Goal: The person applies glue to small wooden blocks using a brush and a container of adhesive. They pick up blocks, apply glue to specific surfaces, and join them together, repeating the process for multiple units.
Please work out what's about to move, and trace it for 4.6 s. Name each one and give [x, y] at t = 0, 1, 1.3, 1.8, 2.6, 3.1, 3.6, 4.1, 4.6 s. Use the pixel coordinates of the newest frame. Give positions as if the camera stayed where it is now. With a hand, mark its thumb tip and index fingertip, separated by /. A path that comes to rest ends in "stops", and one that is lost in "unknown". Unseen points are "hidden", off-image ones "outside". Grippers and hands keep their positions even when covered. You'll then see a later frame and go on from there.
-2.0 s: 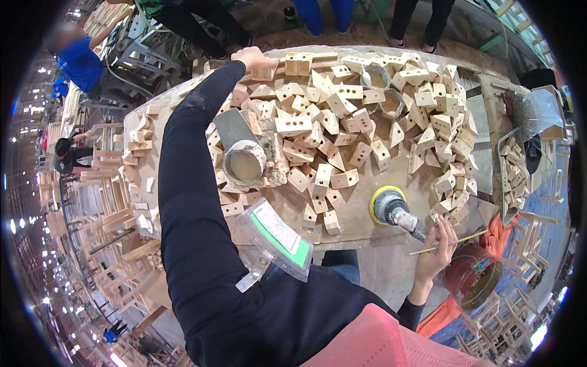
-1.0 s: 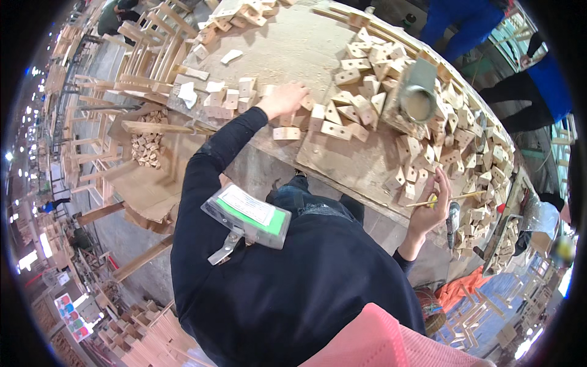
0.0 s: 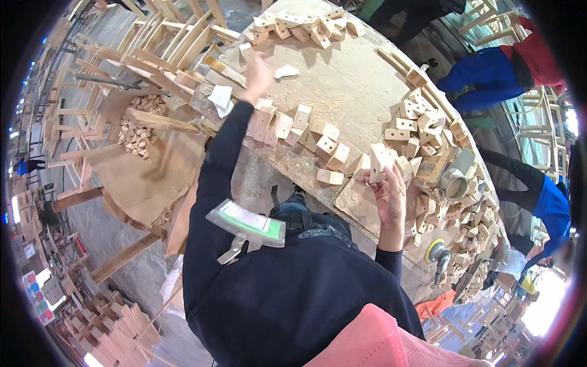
thin wooden glue brush: hidden [402, 186] [407, 209] [411, 245] [426, 278] [444, 261] stops
air sander with yellow pad: [439, 255] [439, 255] [439, 255] [439, 255] [439, 255] [438, 255] [434, 260] [427, 259] [427, 261]
drilled wooden corner block: [381, 162] [388, 161] [393, 183] [405, 216] [432, 259] [415, 254] stops
drilled wooden corner block: [247, 52] [340, 134] [369, 168] [400, 210] [428, 254] hidden hidden hidden hidden
left hand: [277, 65]/[264, 55] [334, 134]/[335, 124] [357, 172]/[372, 153] [384, 207]/[408, 207] [425, 267]/[434, 247] [406, 260]/[423, 247] stops
right hand: [389, 168]/[383, 155] [404, 169]/[390, 160] [408, 193]/[395, 180] [415, 230]/[408, 212] [428, 272]/[432, 260] [432, 259]/[447, 253] [432, 260]/[443, 254] [428, 259]/[439, 252] [427, 260]/[438, 254]

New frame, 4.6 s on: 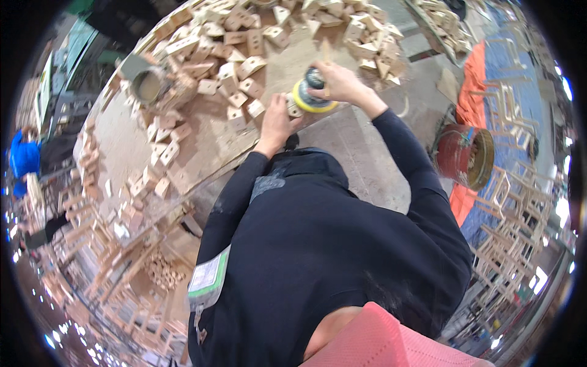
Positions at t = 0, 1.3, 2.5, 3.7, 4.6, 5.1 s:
thin wooden glue brush: [326, 62] [293, 109] [211, 139] [269, 96] [273, 101] [201, 87]
air sander with yellow pad: [316, 90] [291, 76] stops
drilled wooden corner block: [293, 106] [231, 110] [181, 129] [212, 87] [247, 98] [185, 144]
drilled wooden corner block: hidden [218, 122] [167, 135] [195, 117] [232, 107] [166, 159]
left hand: [301, 116]/[288, 94] [238, 125]/[212, 106] [165, 155]/[158, 133] [204, 121]/[192, 111] [236, 110]/[226, 97] [150, 164]/[172, 134]
right hand: [309, 91]/[314, 67] [261, 100]/[256, 75] [184, 129]/[189, 102] [250, 89]/[249, 75] [261, 109]/[258, 86] [198, 74]/[190, 70]

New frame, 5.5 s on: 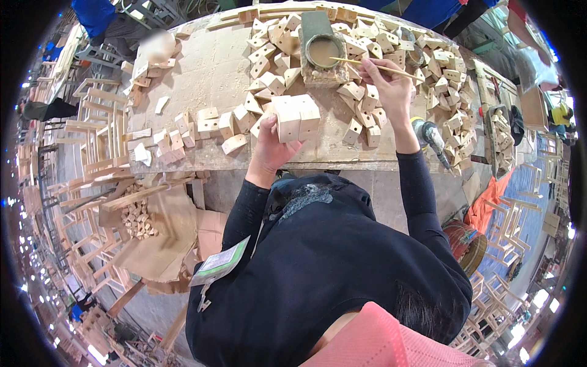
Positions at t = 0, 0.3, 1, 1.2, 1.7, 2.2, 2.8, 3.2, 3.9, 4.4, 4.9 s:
thin wooden glue brush: [376, 67] [365, 61] [360, 61] [365, 58] [364, 83] [371, 100] [371, 98] [376, 103] [364, 130] [376, 114] [365, 120]
drilled wooden corner block: [307, 117] [297, 115] [293, 110] [296, 101] [309, 99] [306, 100] [312, 108] [308, 102] [299, 106] [303, 101] [298, 101]
drilled wooden corner block: [286, 119] [277, 119] [274, 113] [275, 104] [282, 100] [279, 104] [284, 113] [283, 106] [272, 91] [277, 85] [271, 87]
left hand: [271, 113]/[299, 100] [266, 116]/[286, 99] [260, 112]/[282, 97] [260, 102]/[285, 90] [260, 104]/[297, 83] [254, 105]/[298, 85] [259, 104]/[310, 87] [280, 114]/[288, 84] [319, 116]/[254, 83] [316, 118]/[254, 82] [307, 118]/[245, 91]
right hand: [368, 63]/[366, 61] [350, 60]/[352, 60] [360, 57]/[355, 58] [368, 57]/[363, 56] [368, 80]/[366, 83] [370, 98]/[375, 100] [374, 97]/[379, 96] [386, 102]/[388, 103] [360, 134]/[372, 129] [379, 115]/[387, 116] [360, 124]/[371, 119]

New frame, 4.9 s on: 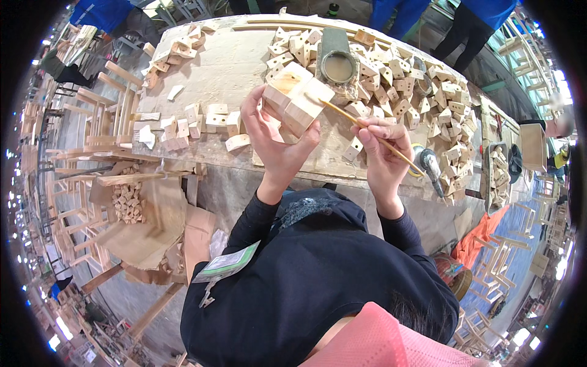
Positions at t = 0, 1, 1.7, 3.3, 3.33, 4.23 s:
thin wooden glue brush: [367, 131] [377, 92] [371, 91] hidden hidden [267, 91]
drilled wooden corner block: [308, 106] [244, 43] [272, 23] stops
drilled wooden corner block: [285, 89] [236, 41] [262, 22] stops
drilled wooden corner block: hidden hidden hidden [248, 98] [250, 98] [244, 82]
drilled wooden corner block: hidden hidden hidden [166, 64] [166, 64] [209, 65]
left hand: [314, 123]/[262, 88] [257, 39]/[236, 33] [266, 26]/[243, 20] [182, 73]/[175, 67] [181, 69]/[173, 61] [207, 61]/[222, 63]
right hand: [362, 134]/[372, 131] [376, 89]/[379, 91] [368, 89]/[369, 83] [250, 92]/[256, 84] [252, 92]/[257, 85] [252, 74]/[254, 66]

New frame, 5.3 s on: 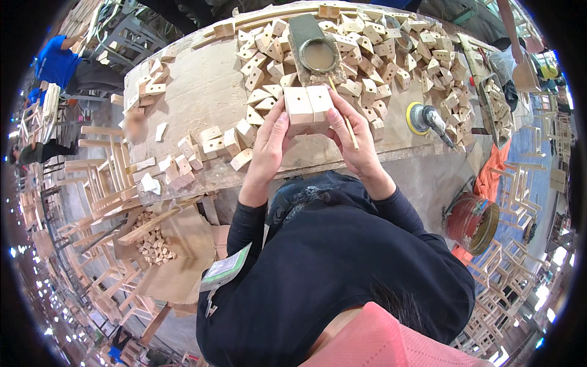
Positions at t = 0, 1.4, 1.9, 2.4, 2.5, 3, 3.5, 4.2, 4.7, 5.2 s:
thin wooden glue brush: [344, 115] [355, 62] [360, 61] [356, 83] [359, 81] [361, 95] [365, 83] [379, 99] [365, 120] [379, 104]
drilled wooden corner block: [320, 108] [277, 115] [286, 106] [297, 102] [298, 102] [294, 103] [301, 105] [299, 99] [297, 97] [297, 90]
drilled wooden corner block: [297, 110] [263, 126] [266, 114] [271, 108] [272, 109] [267, 111] [274, 117] [280, 83] [270, 82] [268, 79]
left hand: [280, 115]/[292, 98] [249, 128]/[261, 107] [249, 115]/[270, 98] [248, 108]/[290, 88] [246, 110]/[291, 87] [242, 114]/[286, 89] [245, 109]/[299, 87] [316, 113]/[265, 73] [316, 109]/[248, 76] [310, 110]/[242, 75]
right hand: [330, 111]/[323, 92] [353, 60]/[349, 59] [363, 58]/[357, 58] [363, 77]/[361, 81] [365, 78]/[362, 80] [365, 92]/[367, 93] [370, 84]/[372, 82] [384, 99]/[388, 97] [363, 126]/[375, 119] [383, 107]/[388, 103]

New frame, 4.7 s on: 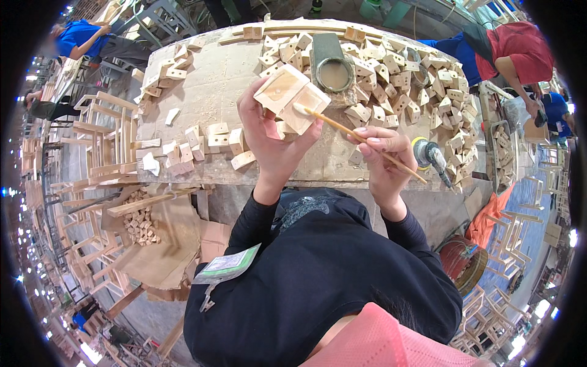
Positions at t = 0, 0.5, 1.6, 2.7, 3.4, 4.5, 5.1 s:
thin wooden glue brush: [363, 141] [379, 128] [348, 119] [358, 129] [427, 162] [462, 142] [458, 149]
drilled wooden corner block: [305, 108] [306, 102] [274, 89] [244, 34] stops
drilled wooden corner block: [282, 89] [281, 86] [250, 78] [235, 35] stops
drilled wooden corner block: hidden hidden hidden hidden hidden [460, 136] [434, 137]
left hand: [319, 122]/[263, 80] [313, 123]/[258, 77] [274, 105]/[231, 74] [230, 52]/[228, 48] [319, 137]/[323, 130] [384, 139]/[391, 122] [390, 148]/[383, 127]
right hand: [361, 146]/[373, 141] [382, 131]/[388, 128] [346, 128]/[353, 131] [357, 136]/[361, 137] [427, 162]/[421, 154] [450, 136]/[459, 135] [436, 154]/[446, 134]

